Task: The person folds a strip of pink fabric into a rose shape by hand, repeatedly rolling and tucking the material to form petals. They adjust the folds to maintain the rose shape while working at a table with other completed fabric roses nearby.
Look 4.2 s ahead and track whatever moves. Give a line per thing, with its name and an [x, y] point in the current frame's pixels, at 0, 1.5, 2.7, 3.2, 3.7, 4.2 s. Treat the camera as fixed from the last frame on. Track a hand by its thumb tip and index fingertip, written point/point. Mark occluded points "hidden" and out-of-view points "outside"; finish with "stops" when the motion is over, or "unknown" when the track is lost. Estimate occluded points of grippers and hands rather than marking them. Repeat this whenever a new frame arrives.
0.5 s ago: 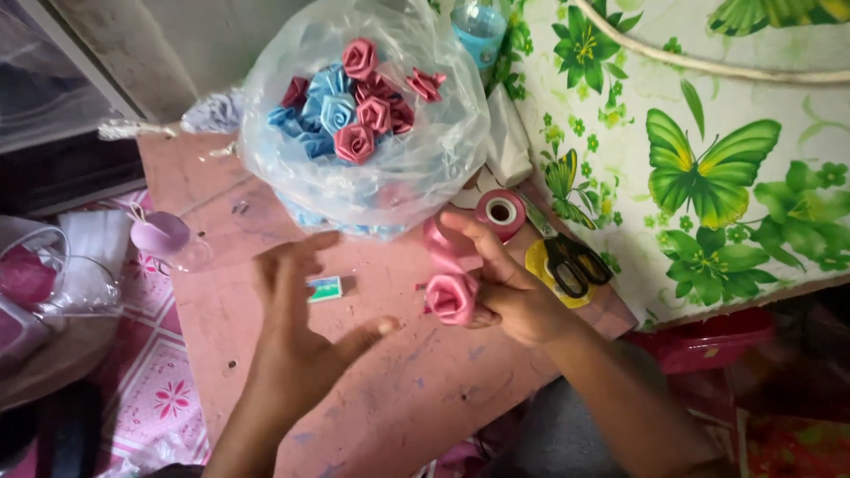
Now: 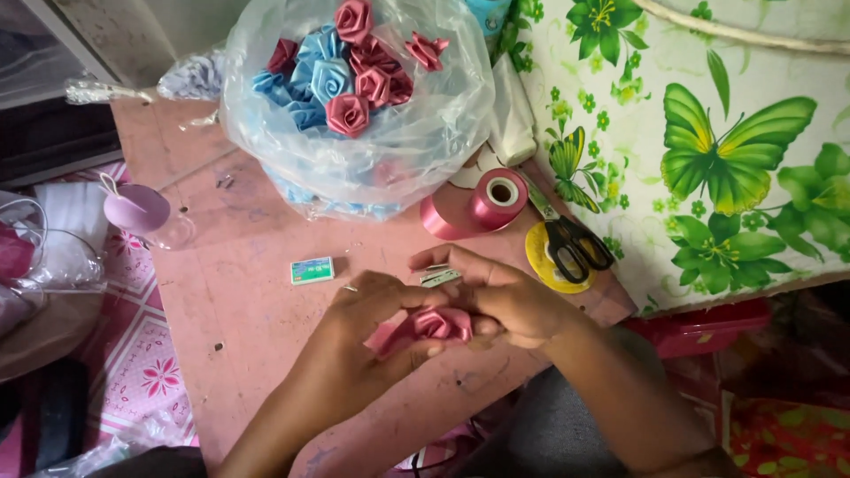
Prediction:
pink satin ribbon strip: [428, 327] [448, 309] [440, 359] [438, 353] [417, 317] [427, 317]
left hand: [445, 350]/[446, 294] [423, 365]/[392, 241] [449, 374]/[462, 340] [435, 343]/[435, 333] [427, 326]/[423, 312] [413, 317]/[426, 291]
right hand: [446, 295]/[414, 271] [476, 313]/[458, 336] [468, 356]/[467, 385] [453, 378]/[464, 383] [443, 314]/[427, 290] [463, 298]/[452, 282]

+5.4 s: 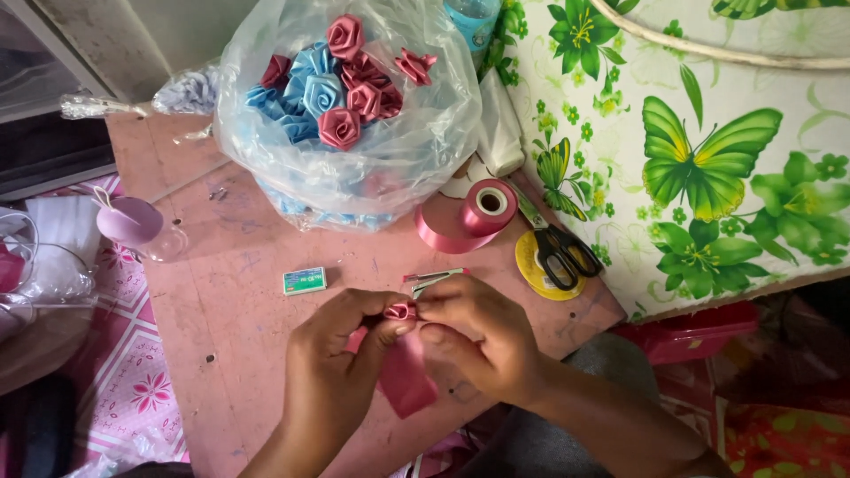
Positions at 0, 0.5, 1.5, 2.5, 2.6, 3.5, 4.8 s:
pink satin ribbon strip: [401, 340] [413, 333] [436, 328] [415, 348] [410, 348] [414, 334] [427, 334]
left hand: [403, 318]/[407, 304] [395, 315]/[409, 311] [412, 326]/[438, 297] [401, 317]/[415, 306] [392, 314]/[406, 308] [396, 310]/[408, 331] [414, 323]/[406, 319]
right hand: [431, 332]/[423, 313] [443, 303]/[436, 275] [450, 301]/[443, 278] [427, 317]/[421, 309] [428, 321]/[427, 313] [440, 308]/[428, 294] [426, 308]/[421, 306]

